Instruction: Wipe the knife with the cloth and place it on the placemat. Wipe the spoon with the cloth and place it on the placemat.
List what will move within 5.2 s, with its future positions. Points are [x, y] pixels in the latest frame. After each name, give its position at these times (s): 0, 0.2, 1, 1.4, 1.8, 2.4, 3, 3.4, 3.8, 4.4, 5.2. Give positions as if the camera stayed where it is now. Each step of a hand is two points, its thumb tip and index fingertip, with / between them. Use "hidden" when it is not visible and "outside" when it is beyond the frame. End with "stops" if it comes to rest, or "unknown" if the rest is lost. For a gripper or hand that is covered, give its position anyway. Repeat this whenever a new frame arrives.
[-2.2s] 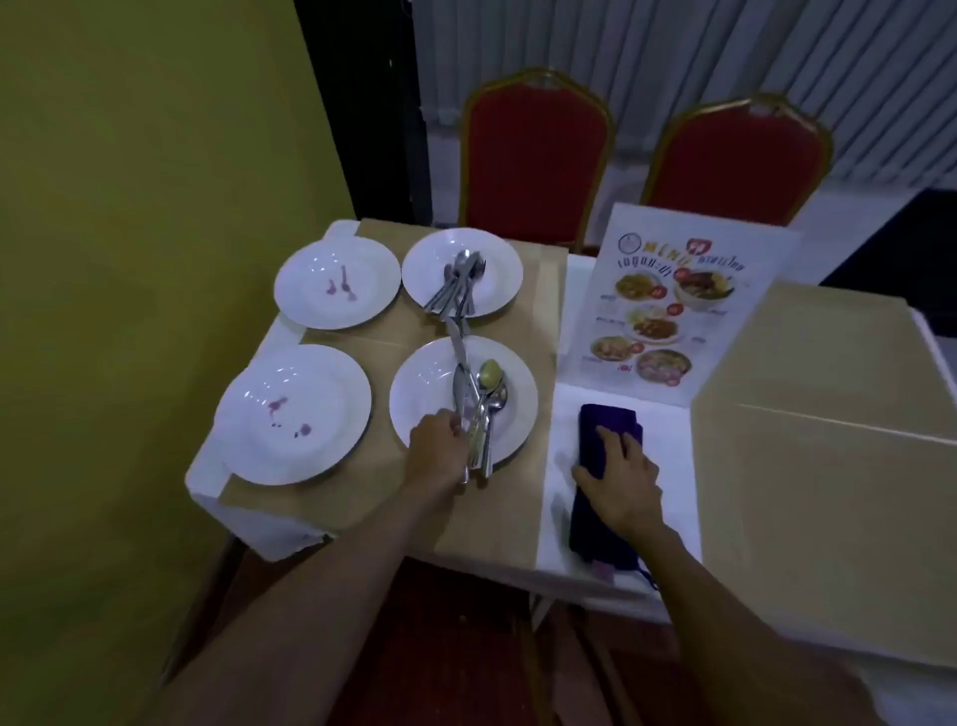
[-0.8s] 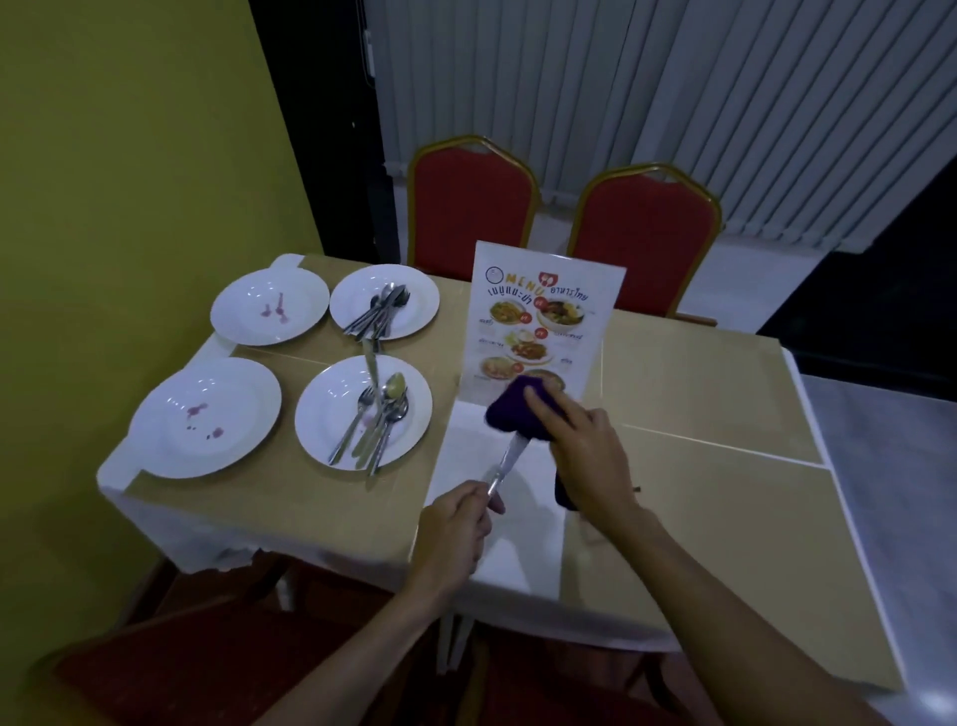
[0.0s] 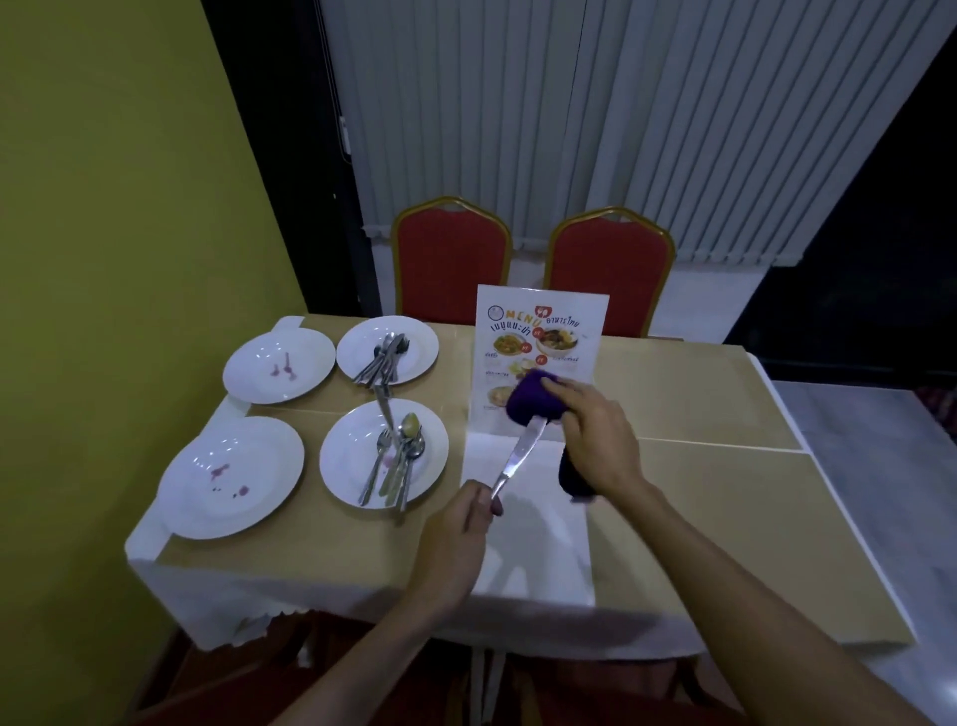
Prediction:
dark purple cloth: [550, 419] [542, 457] [510, 528] [555, 528] [650, 564] [750, 555] [751, 557] [647, 504] [524, 486] [487, 469] [490, 474]
silver table knife: [513, 464] [498, 438] [482, 483] [525, 443] [596, 415] [658, 530] [657, 521] stops
left hand: [482, 490]/[497, 516] [473, 474]/[488, 495] [477, 415]/[476, 420] [522, 429]/[521, 429] [591, 412]/[595, 415] [648, 528]/[652, 529] [681, 593]/[657, 519] [557, 490]/[519, 464] [393, 459]/[388, 466] [396, 462]/[400, 462] [398, 461]/[389, 473]
right hand: [575, 417]/[546, 381] [545, 418]/[521, 425] [483, 472]/[480, 477] [525, 482]/[527, 483] [616, 524]/[618, 515] [729, 516]/[735, 514] [733, 518]/[738, 516] [639, 482]/[628, 465] [524, 468]/[511, 455] [492, 449]/[479, 437] [487, 456]/[476, 442]

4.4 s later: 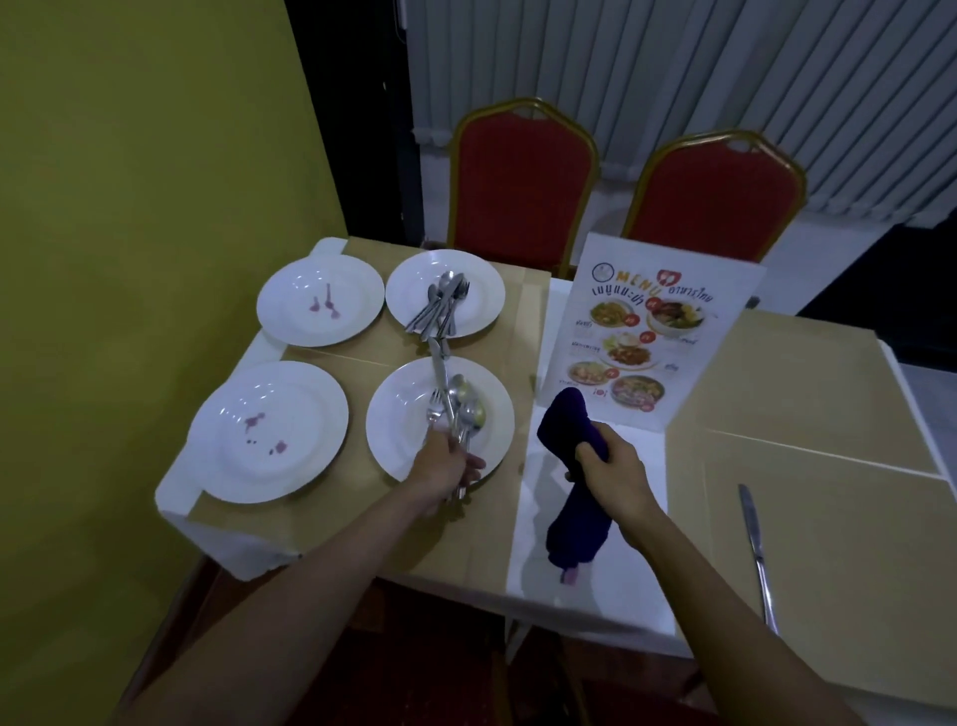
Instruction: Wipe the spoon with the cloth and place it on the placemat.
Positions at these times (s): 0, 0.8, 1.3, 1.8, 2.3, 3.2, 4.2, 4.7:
dark purple cloth: [577, 476] [577, 478] [531, 426] [658, 431] [638, 432] [725, 520] [844, 602] [823, 597]
silver spoon: [456, 412] [458, 413] [503, 421] [578, 434] [598, 478] [704, 417] [710, 545] [695, 561]
left hand: [458, 443]/[462, 441] [457, 435]/[444, 445] [507, 466]/[523, 466] [551, 465]/[585, 480] [595, 482]/[608, 488] [668, 446]/[652, 421] [722, 551]/[718, 541] [707, 606]/[702, 537]
right hand: [585, 452]/[569, 434] [575, 456]/[560, 435] [554, 465]/[528, 410] [670, 402]/[660, 355] [655, 453]/[629, 393] [704, 441]/[679, 439] [819, 550]/[819, 553] [809, 543]/[801, 547]

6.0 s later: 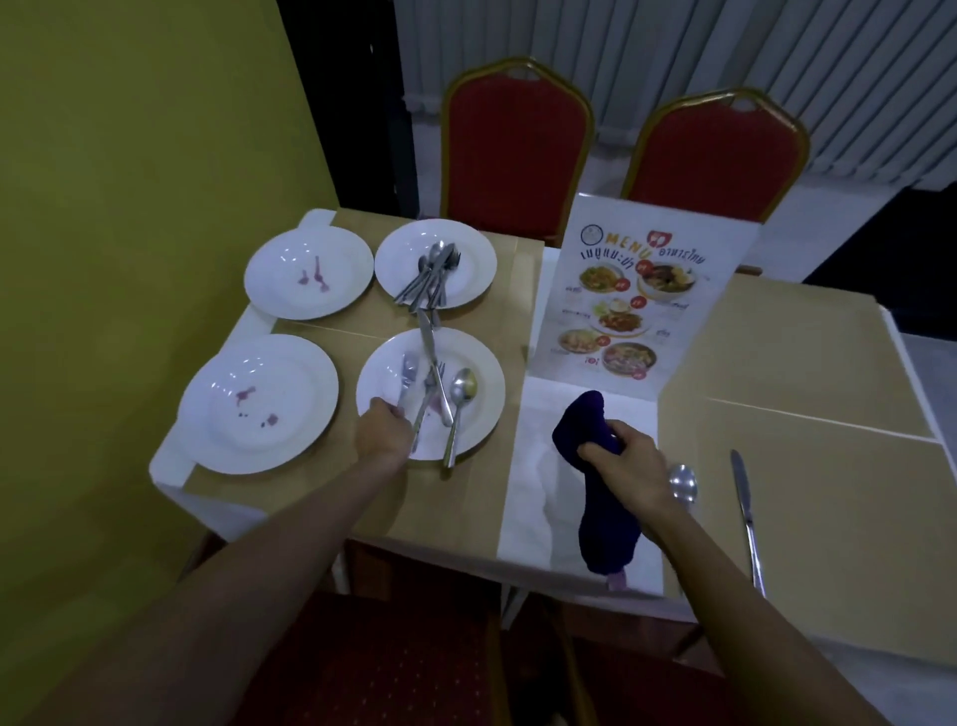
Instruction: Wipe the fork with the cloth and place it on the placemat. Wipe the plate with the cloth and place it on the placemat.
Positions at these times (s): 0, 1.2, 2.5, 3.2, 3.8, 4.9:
dark purple cloth: [601, 482] [639, 403] [770, 533] [832, 575] [812, 566] [609, 478]
silver fork: [402, 392] hidden [749, 377] [726, 533] [708, 537] [708, 537]
left hand: [398, 411]/[396, 418] [597, 439]/[625, 457] [744, 386]/[728, 377] [718, 536]/[717, 528] [735, 581]/[725, 526] [451, 449]/[429, 420]
right hand: [583, 447]/[584, 439] [649, 449]/[633, 385] [726, 459]/[731, 457] [816, 517]/[818, 515] [800, 512]/[799, 504] [584, 454]/[583, 429]

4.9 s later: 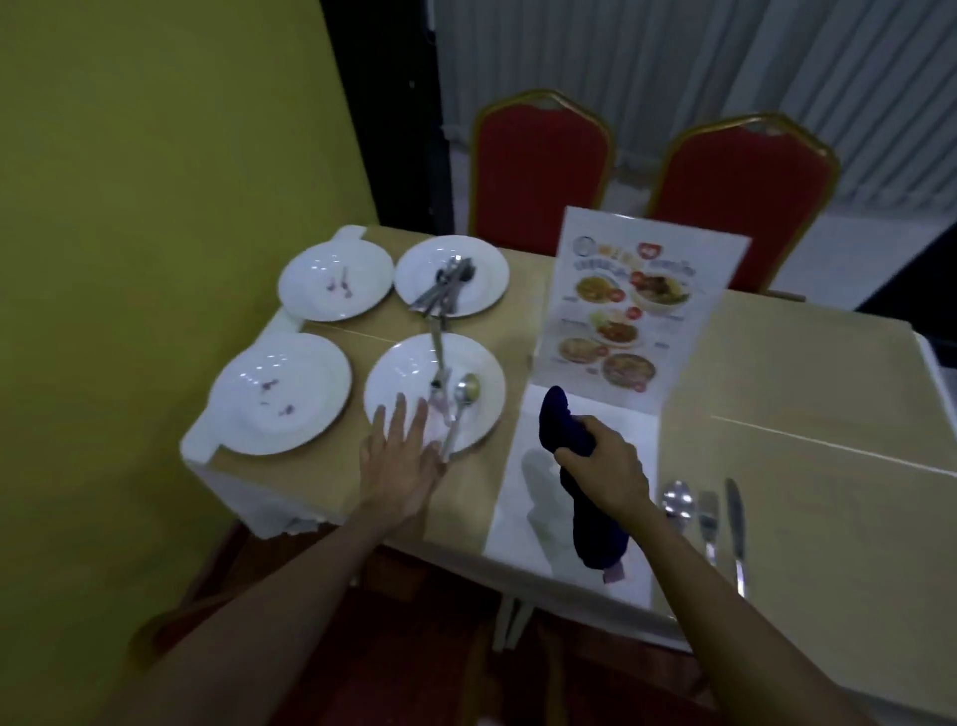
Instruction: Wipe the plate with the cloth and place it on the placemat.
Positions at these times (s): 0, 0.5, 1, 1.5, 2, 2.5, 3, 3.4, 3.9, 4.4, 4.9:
dark purple cloth: [583, 479] [377, 436] [249, 387] [267, 378] [316, 326] [345, 372] [267, 389] [387, 401] [693, 407] outside outside
white round plate: [280, 392] [310, 399] [293, 390] [335, 368] [353, 390] [338, 346] [390, 387] [395, 384] [594, 461] [794, 526] [836, 545]
left hand: [437, 442]/[422, 417] [251, 438]/[255, 435] [181, 432]/[200, 394] [211, 419]/[211, 402] [211, 435]/[170, 428] [224, 381]/[245, 345] [204, 349]/[288, 364] [246, 342]/[324, 357] [498, 386]/[543, 409] [756, 524]/[741, 507] [809, 554]/[797, 544]
right hand: [560, 454]/[562, 430] [353, 413]/[365, 386] [216, 410]/[213, 385] [230, 398]/[239, 365] [271, 328]/[264, 288] [354, 410]/[335, 378] [246, 377]/[219, 338] [363, 407]/[360, 349] [676, 439]/[679, 371] outside outside

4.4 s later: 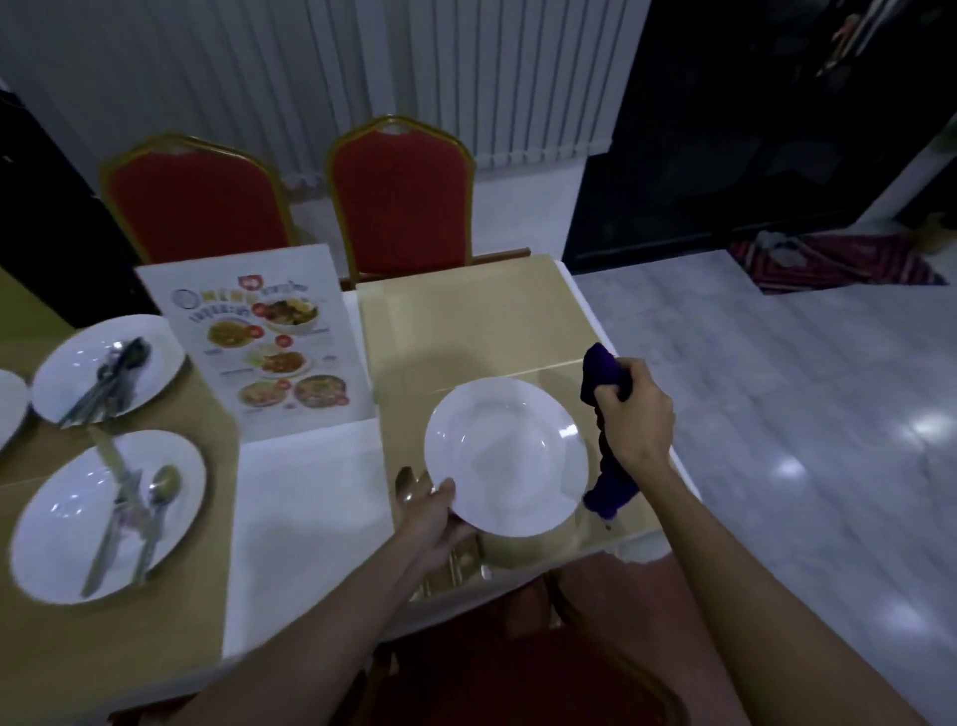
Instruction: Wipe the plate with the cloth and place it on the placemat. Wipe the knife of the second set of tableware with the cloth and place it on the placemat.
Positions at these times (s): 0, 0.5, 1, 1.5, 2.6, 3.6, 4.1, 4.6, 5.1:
dark purple cloth: [606, 431] [641, 456] [486, 461] [317, 495] [189, 482] [279, 448] [291, 476] [294, 500] [406, 488]
white round plate: [505, 457] [547, 452] stops
silver table knife: [120, 476] [120, 476] [120, 476] [120, 469] [168, 537] [248, 446] [249, 410] [247, 449] [353, 357]
left hand: [454, 479]/[450, 467] [514, 475]/[512, 470] [346, 467]/[346, 449] [127, 498]/[139, 522] [160, 541]/[185, 524] [237, 492]/[255, 496] [244, 450]/[258, 474] [231, 391]/[221, 398] [344, 323]/[355, 326]
right hand: [611, 394]/[608, 371] [637, 418]/[636, 394] [453, 423]/[462, 408] [286, 472]/[284, 441] [214, 505]/[162, 477] [306, 474]/[236, 447] [235, 414]/[230, 419] [220, 444]/[235, 442] [357, 429]/[376, 430]

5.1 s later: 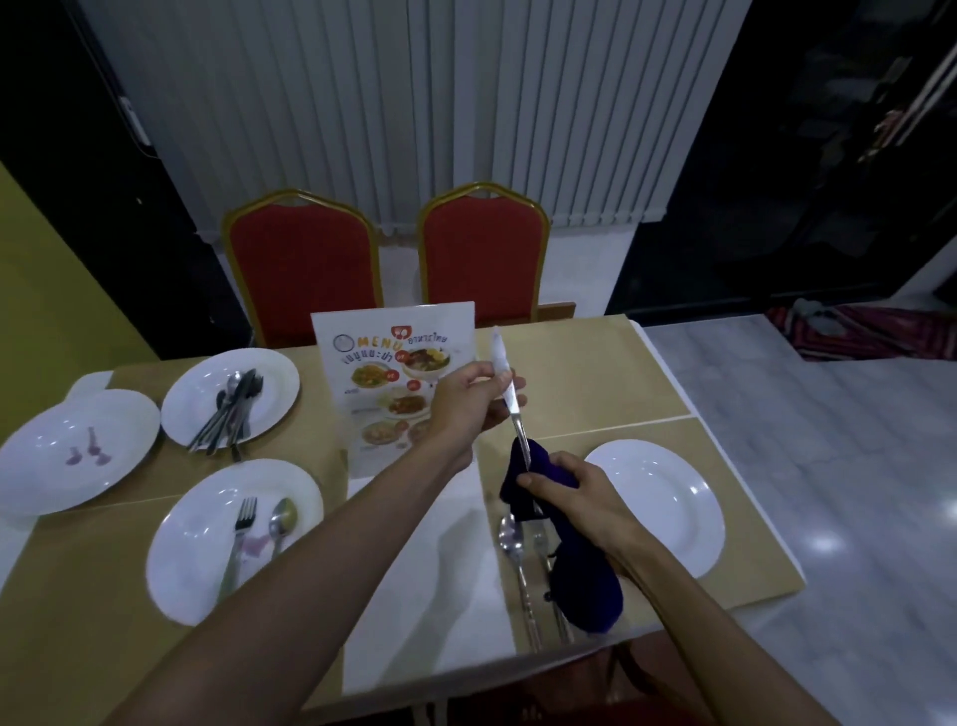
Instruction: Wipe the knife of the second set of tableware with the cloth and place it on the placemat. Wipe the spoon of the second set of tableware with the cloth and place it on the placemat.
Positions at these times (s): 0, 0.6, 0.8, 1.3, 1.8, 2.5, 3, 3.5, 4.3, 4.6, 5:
dark purple cloth: [565, 536] [637, 418] [619, 405] [607, 400] [604, 390] [602, 389] [600, 391] [453, 478] [382, 552] [325, 506] [318, 521]
silver table knife: [513, 407] [541, 390] [534, 409] [530, 397] [521, 398] [520, 378] stops
silver spoon: [280, 528] [280, 528] [280, 528] [280, 528] [280, 528] [280, 528] [280, 528] [280, 528] [287, 532] [297, 571] [282, 579]
left hand: [507, 376]/[513, 379] [571, 391]/[566, 393] [553, 424]/[551, 416] [544, 406]/[531, 383] [520, 382]/[514, 383] [534, 381]/[518, 357] [551, 393]/[537, 365] [265, 525]/[265, 531] [292, 574]/[293, 565] [271, 590]/[300, 597] [259, 601]/[292, 607]
right hand: [520, 476]/[529, 477] [609, 387]/[616, 385] [593, 372]/[598, 369] [580, 364]/[583, 361] [576, 356]/[581, 351] [573, 359]/[578, 351] [573, 367]/[572, 346] [426, 449]/[423, 421] [342, 513]/[347, 480] [350, 549]/[300, 505] [340, 585]/[283, 533]

